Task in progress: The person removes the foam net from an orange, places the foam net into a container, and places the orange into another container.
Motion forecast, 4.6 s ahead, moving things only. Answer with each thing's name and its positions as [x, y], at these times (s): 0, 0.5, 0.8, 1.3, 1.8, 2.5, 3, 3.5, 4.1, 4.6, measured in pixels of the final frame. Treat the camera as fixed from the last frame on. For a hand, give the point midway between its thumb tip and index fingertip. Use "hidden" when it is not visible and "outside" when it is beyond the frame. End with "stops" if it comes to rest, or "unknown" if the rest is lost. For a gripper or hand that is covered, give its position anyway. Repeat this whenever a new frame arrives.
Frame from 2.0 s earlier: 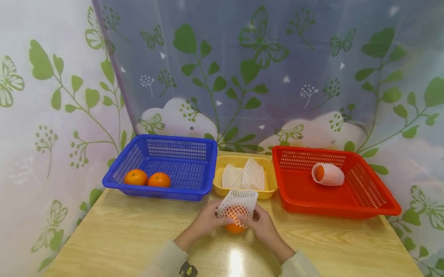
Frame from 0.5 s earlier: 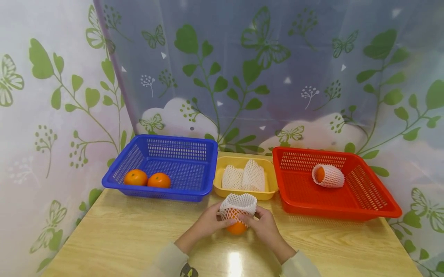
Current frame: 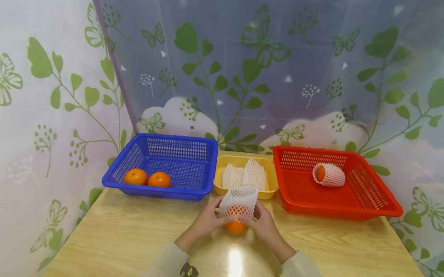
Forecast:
white foam net: [239, 202] [238, 200] [238, 200] [238, 201] [238, 201] [242, 200] [244, 198] [250, 176] [244, 167] [239, 170]
left hand: [232, 203] [231, 203] [231, 204] [235, 205] [236, 206] [233, 205] [233, 205] [235, 207] [235, 210] [235, 213]
right hand: [241, 202] [240, 203] [239, 203] [241, 202] [241, 202] [247, 197] [251, 195] [257, 177] [251, 165] [248, 166]

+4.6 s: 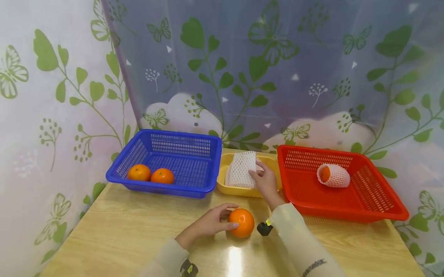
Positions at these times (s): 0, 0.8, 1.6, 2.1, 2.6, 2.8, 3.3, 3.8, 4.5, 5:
orange: [241, 223] [241, 227] [242, 231] [233, 240] [212, 211] [204, 202] [200, 184] [191, 170] [188, 171] [188, 179]
left hand: [237, 212] [238, 215] [239, 221] [232, 225] [210, 198] [204, 189] [197, 171] [188, 159] [194, 167] [193, 175]
right hand: [251, 164] [249, 169] [237, 163] [218, 170] [214, 173] stops

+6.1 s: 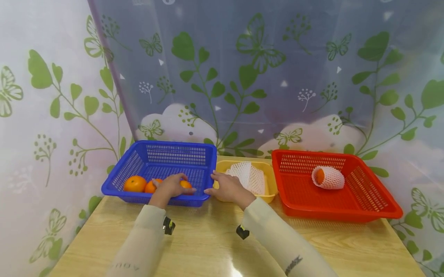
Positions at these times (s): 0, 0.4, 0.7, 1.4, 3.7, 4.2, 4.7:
white foam net: [330, 178] [330, 178] [330, 178] [330, 178] hidden hidden [320, 180]
left hand: [192, 182] [189, 172] [188, 168] [230, 172] [288, 197] stops
right hand: [209, 180] [209, 180] [215, 178] [253, 172] unknown

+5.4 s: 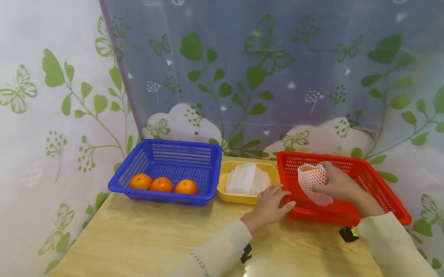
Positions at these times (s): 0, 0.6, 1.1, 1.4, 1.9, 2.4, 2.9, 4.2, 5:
orange: [312, 178] [290, 181] [265, 193] [255, 205] [248, 217] [246, 223] stops
white foam net: [314, 185] [290, 187] [264, 198] [255, 210] [248, 222] [246, 229] [246, 229] [245, 224] [245, 224]
left hand: [290, 195] [277, 178] [259, 188] [252, 198] [245, 209] [245, 215] [243, 214] [240, 212] [240, 210]
right hand: [308, 175] [289, 179] [265, 192] [256, 202] [248, 214] [248, 218] [249, 215] stops

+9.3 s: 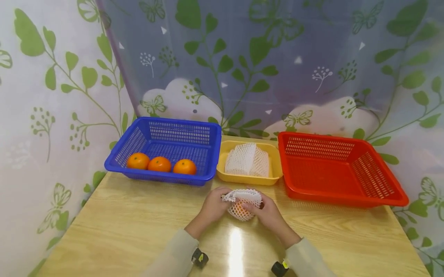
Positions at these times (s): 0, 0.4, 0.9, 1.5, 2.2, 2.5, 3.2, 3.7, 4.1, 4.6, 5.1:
white foam net: [243, 202] [242, 204] [246, 200] [245, 200] [243, 198] [244, 196] [245, 194] [242, 193] [242, 193] stops

